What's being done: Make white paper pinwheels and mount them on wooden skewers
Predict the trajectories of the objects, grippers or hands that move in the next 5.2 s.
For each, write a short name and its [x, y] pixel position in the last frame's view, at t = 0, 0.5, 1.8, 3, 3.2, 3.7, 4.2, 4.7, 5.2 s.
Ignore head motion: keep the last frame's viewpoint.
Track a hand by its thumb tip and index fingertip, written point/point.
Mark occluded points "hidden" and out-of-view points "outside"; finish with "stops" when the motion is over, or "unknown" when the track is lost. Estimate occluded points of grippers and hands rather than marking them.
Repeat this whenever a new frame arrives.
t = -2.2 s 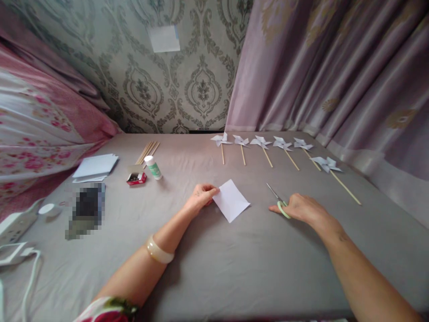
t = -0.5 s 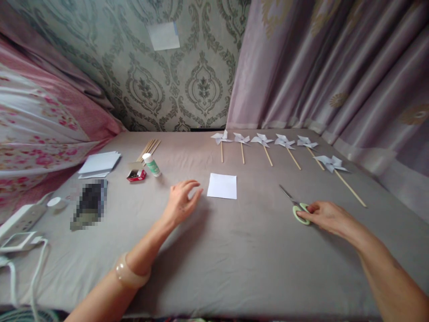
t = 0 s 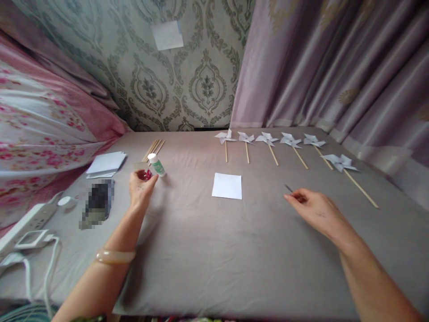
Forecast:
green and white glue stick: [157, 165] [156, 164] [195, 172] [253, 174] [245, 171] [231, 173] [227, 175] stops
left hand: [157, 175]/[146, 171] [164, 171]/[156, 166] [203, 181]/[201, 180] [233, 206]/[229, 197] [233, 205]/[230, 197] [232, 205]/[228, 198] [231, 202]/[227, 198] [222, 195]/[225, 196] [225, 193]/[222, 197]
right hand: [284, 195]/[290, 201] [251, 192]/[252, 197] [240, 200]/[242, 205] [260, 175]/[263, 172] [246, 169]/[251, 164] [230, 172]/[229, 163] [226, 175]/[223, 166] [229, 175]/[223, 164] [229, 176]/[221, 163]

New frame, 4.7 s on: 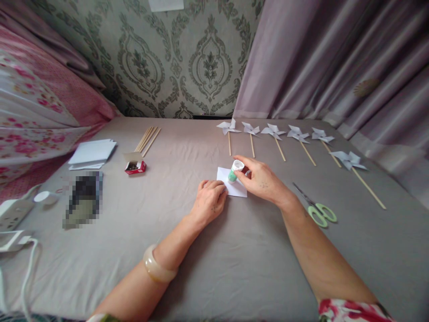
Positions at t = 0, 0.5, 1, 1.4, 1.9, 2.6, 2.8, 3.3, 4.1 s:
green and white glue stick: [235, 171] [235, 172] [234, 172] [236, 171] [234, 172] [236, 174] [242, 165] [235, 172] [234, 172]
right hand: [236, 172]/[230, 159] [237, 173]/[228, 157] [234, 172]/[229, 160] [232, 171]/[234, 162] [236, 172]/[228, 159] [236, 175]/[225, 160] [242, 167]/[236, 150] [235, 175]/[226, 161] [233, 174]/[225, 162]

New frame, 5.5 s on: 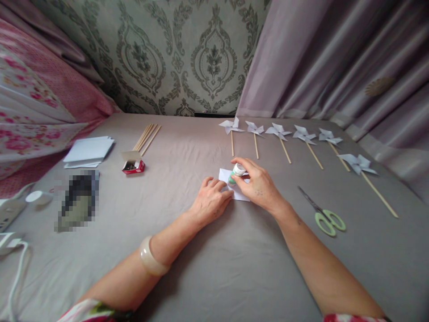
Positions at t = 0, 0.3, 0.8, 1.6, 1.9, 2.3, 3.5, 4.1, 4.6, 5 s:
green and white glue stick: [235, 174] [239, 173] [238, 172] [240, 175] [239, 172] [237, 173] [243, 155] [161, 162] [99, 180] [131, 162]
left hand: [231, 197]/[233, 194] [231, 197]/[233, 194] [231, 197]/[233, 194] [230, 197]/[233, 194] [230, 197]/[233, 194] [231, 196]/[233, 194] [243, 173]/[234, 154] [175, 168]/[169, 164] [114, 180]/[110, 177] [142, 165]/[141, 165]
right hand: [235, 176]/[230, 164] [239, 175]/[233, 163] [237, 174]/[232, 162] [239, 175]/[233, 163] [238, 173]/[233, 162] [236, 176]/[230, 164] [251, 152]/[244, 157] [271, 178]/[269, 183] [266, 198]/[264, 194] [265, 210]/[260, 205]

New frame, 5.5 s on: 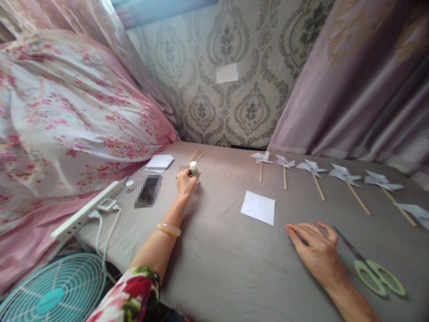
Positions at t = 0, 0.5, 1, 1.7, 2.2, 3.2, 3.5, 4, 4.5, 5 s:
left hand: [199, 173]/[196, 173] [199, 174]/[196, 175] [201, 175]/[194, 176] [246, 205]/[251, 207] [256, 219]/[254, 217] [247, 214]/[252, 217] [247, 214]/[252, 220] [249, 216]/[254, 219] stops
right hand: [288, 231]/[285, 230] [286, 231]/[284, 229] [284, 228]/[282, 229] [261, 218]/[262, 210] [270, 216]/[269, 215] [259, 217]/[257, 222] [260, 217]/[256, 221] [261, 215]/[258, 218] stops

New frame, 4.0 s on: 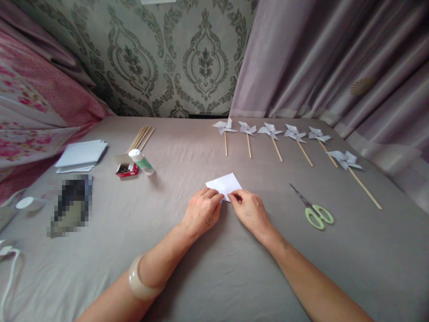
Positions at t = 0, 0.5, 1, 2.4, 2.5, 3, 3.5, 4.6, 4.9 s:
left hand: [218, 201]/[224, 201] [219, 203]/[225, 201] [218, 204]/[225, 202] [220, 204]/[225, 203] [220, 204]/[224, 202] [221, 205]/[224, 206] [226, 213]/[223, 216] [226, 209]/[228, 205] [226, 209]/[225, 209]
right hand: [231, 195]/[228, 198] [230, 195]/[227, 198] [230, 195]/[228, 198] [230, 195]/[225, 192] [230, 195]/[225, 192] [230, 196]/[229, 200] [231, 190]/[226, 192] [241, 195]/[239, 193] [238, 201]/[238, 202]

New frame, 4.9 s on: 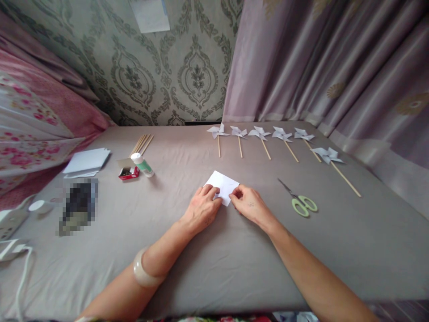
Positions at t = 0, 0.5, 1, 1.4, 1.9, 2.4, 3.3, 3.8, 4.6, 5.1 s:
left hand: [220, 203]/[220, 204] [220, 204]/[221, 204] [220, 201]/[219, 200] [217, 201]/[218, 202] [216, 197]/[217, 196] [217, 199]/[217, 199] [218, 199]/[220, 198] [219, 199]/[220, 197] [220, 200]/[218, 200] [221, 201]/[218, 202]
right hand: [230, 195]/[230, 197] [233, 196]/[231, 197] [231, 201]/[226, 199] [228, 201]/[225, 203] [227, 200]/[224, 203] [224, 192]/[222, 191] [223, 190]/[220, 191] [223, 191]/[218, 191] [223, 191]/[219, 195] [222, 192]/[221, 197]

